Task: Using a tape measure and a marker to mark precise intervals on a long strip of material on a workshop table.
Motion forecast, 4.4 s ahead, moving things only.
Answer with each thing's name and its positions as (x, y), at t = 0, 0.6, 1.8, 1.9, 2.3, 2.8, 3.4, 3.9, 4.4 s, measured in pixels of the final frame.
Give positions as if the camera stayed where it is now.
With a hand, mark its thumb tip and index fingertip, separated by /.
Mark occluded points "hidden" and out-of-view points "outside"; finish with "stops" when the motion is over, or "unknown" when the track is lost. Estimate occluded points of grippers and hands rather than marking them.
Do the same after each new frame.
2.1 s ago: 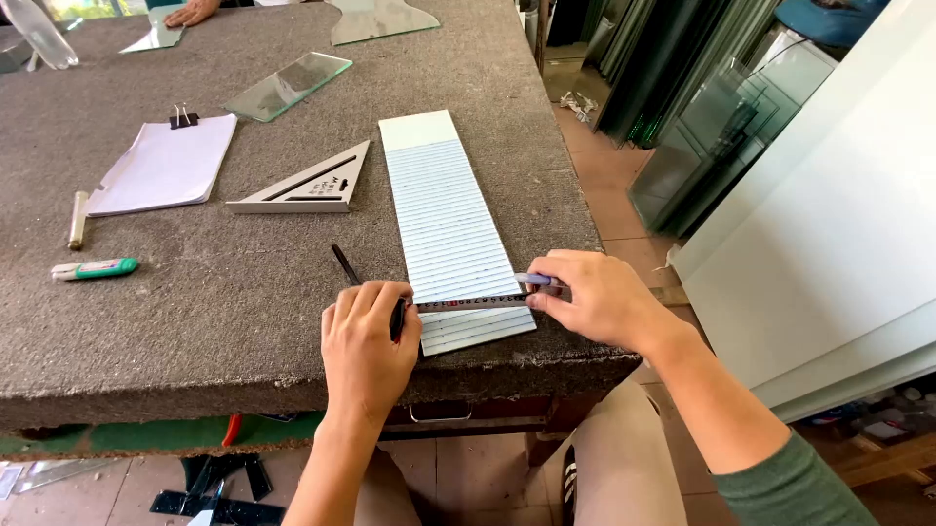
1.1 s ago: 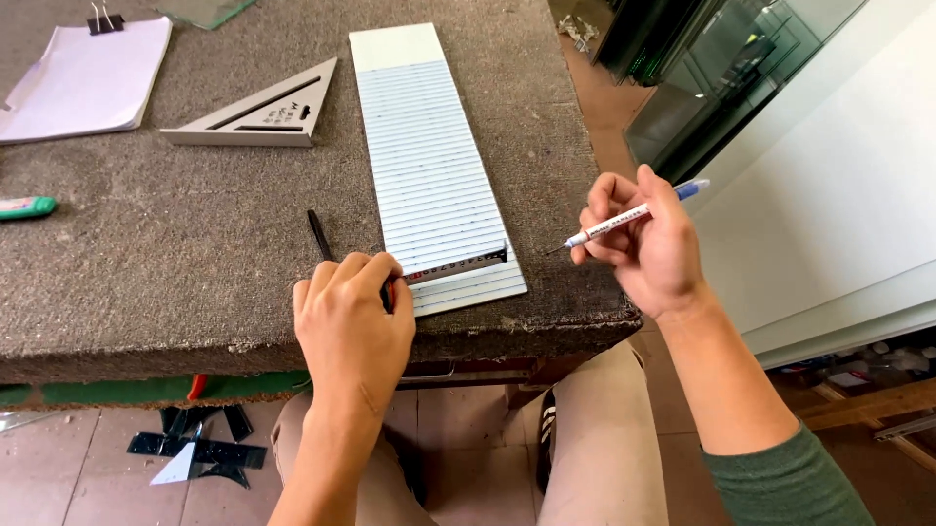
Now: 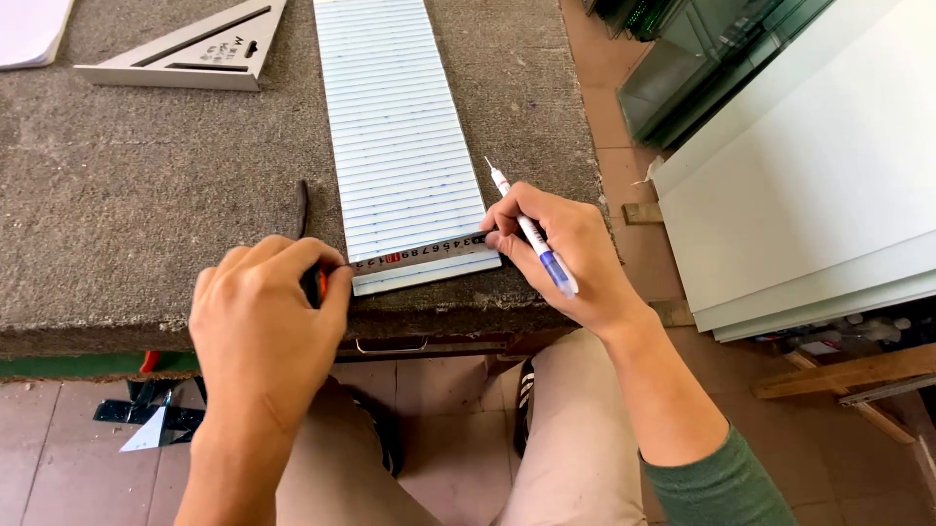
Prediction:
black and orange tape measure: (313, 285) (295, 282) (296, 300) stops
white marker with blue cap: (532, 234) (591, 204) (588, 215) (588, 215) (588, 214) (585, 215) (584, 216) (584, 215) (571, 216)
left hand: (345, 278)/(338, 280) (322, 261)/(318, 281) (326, 267)/(323, 280) (323, 266)/(322, 278) (326, 264)/(323, 269) (323, 267)/(323, 281) stops
right hand: (488, 232)/(506, 240) (613, 162)/(519, 185) (512, 212)/(555, 224) (512, 213)/(555, 225) (513, 212)/(554, 226) (511, 213)/(552, 227) (509, 213)/(550, 228) (509, 212)/(550, 227) (498, 215)/(540, 228)

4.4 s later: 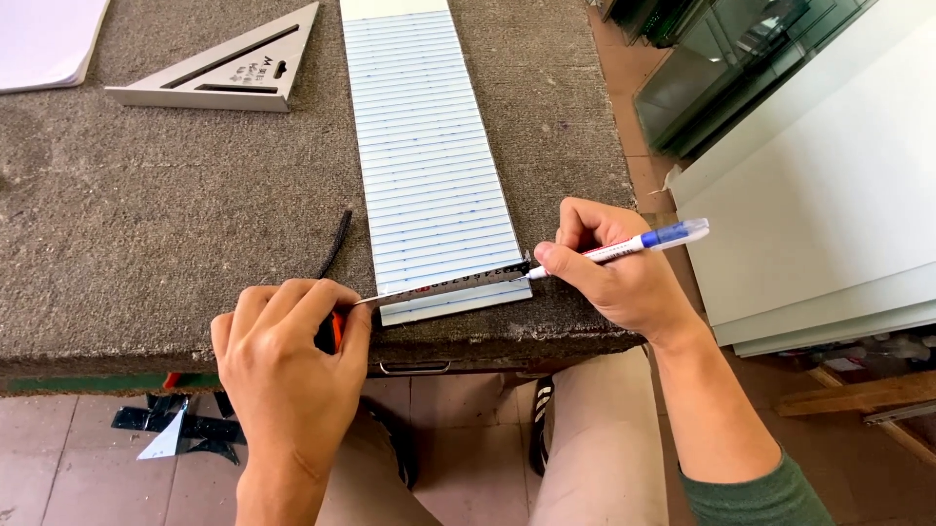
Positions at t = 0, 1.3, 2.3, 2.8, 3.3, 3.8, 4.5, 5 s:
white marker with blue cap: (614, 251) (606, 258) (604, 259) (609, 258) (596, 265) (594, 266) (594, 265) (582, 265)
right hand: (536, 248)/(581, 263) (528, 254)/(570, 268) (525, 255)/(570, 268) (537, 265)/(554, 265) (530, 262)/(564, 273) (528, 262)/(560, 278) (528, 264)/(560, 275) (520, 261)/(554, 277)

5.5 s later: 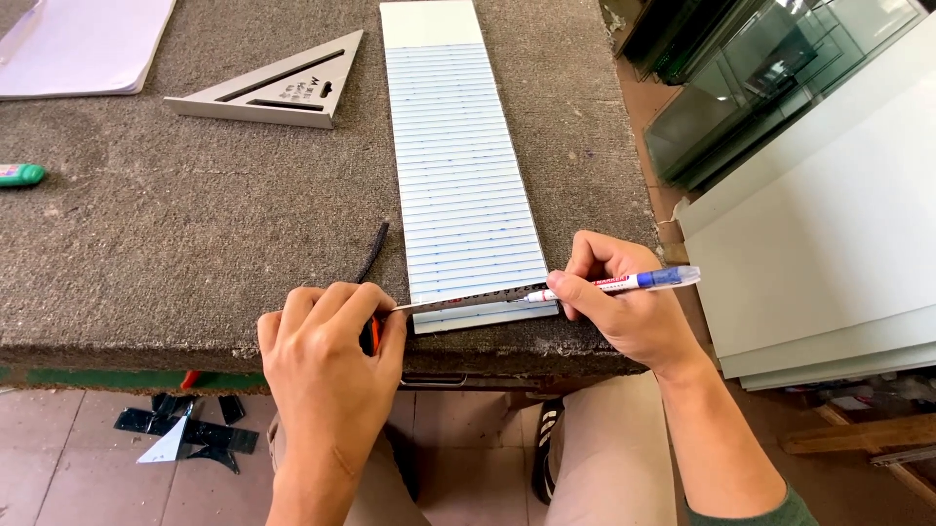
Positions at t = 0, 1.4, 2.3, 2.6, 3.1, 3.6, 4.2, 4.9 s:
white marker with blue cap: (610, 286) (600, 292) (613, 289) (605, 295) (588, 299) (587, 299) (590, 298) (578, 299)
right hand: (549, 279)/(582, 296) (538, 288)/(571, 302) (552, 287)/(573, 296) (567, 290)/(559, 295) (543, 297)/(565, 307) (542, 295)/(565, 306) (545, 295)/(568, 304) (536, 297)/(554, 306)

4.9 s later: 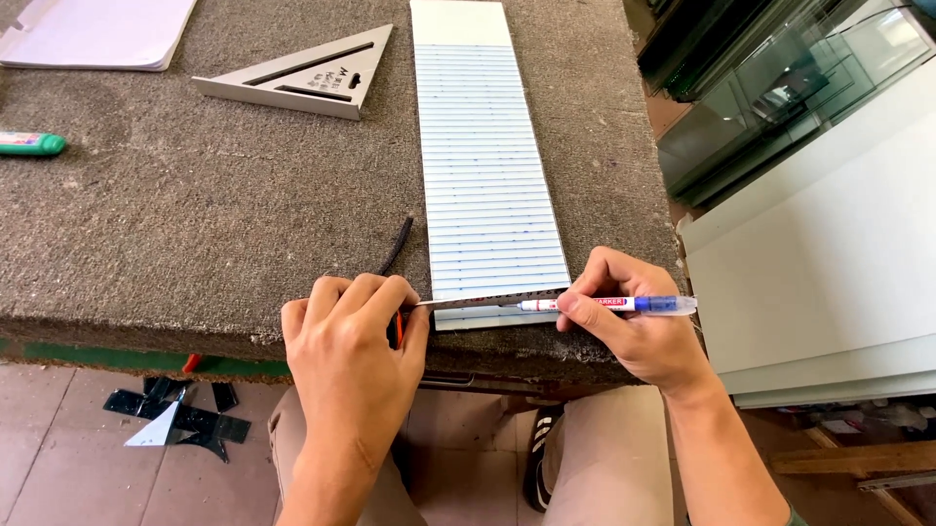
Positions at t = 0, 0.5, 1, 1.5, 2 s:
black and orange tape measure: (395, 329) (396, 330) (396, 329) (395, 329) (382, 304)
white marker with blue cap: (604, 304) (602, 305) (602, 305) (605, 305) (662, 293)
left hand: (419, 303)/(411, 315) (420, 303)/(410, 316) (415, 302)/(408, 319) (417, 302)/(407, 322) (400, 290)/(400, 297)
right hand: (562, 299)/(580, 310) (559, 300)/(577, 311) (560, 299)/(578, 312) (563, 300)/(577, 310) (649, 251)/(642, 292)

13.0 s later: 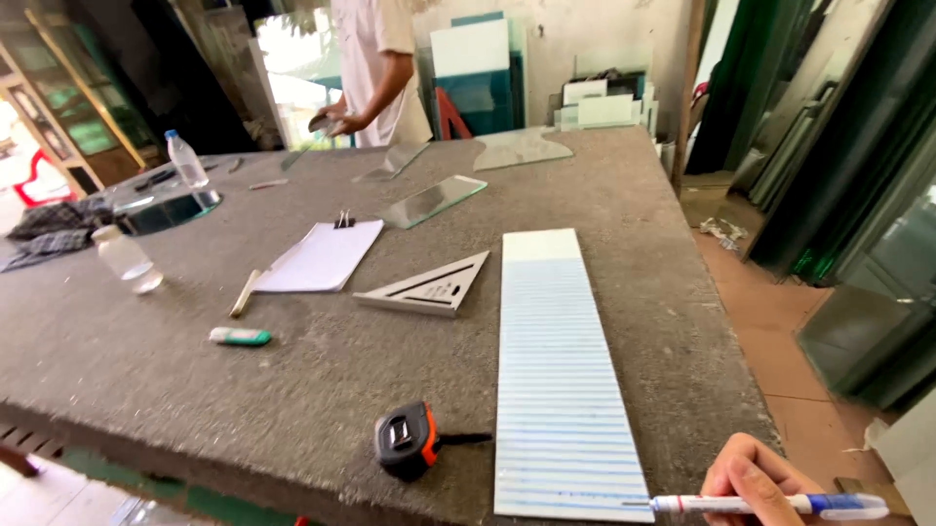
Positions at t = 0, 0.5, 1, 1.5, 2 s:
black and orange tape measure: (407, 438) (407, 438) (407, 438) (407, 438) (432, 468)
white marker with blue cap: (760, 504) (762, 492) (784, 516) outside outside
right hand: (739, 464)/(723, 502) (739, 449)/(728, 498) (770, 461)/(730, 504) (769, 490)/(717, 508) (857, 506)/(757, 504)

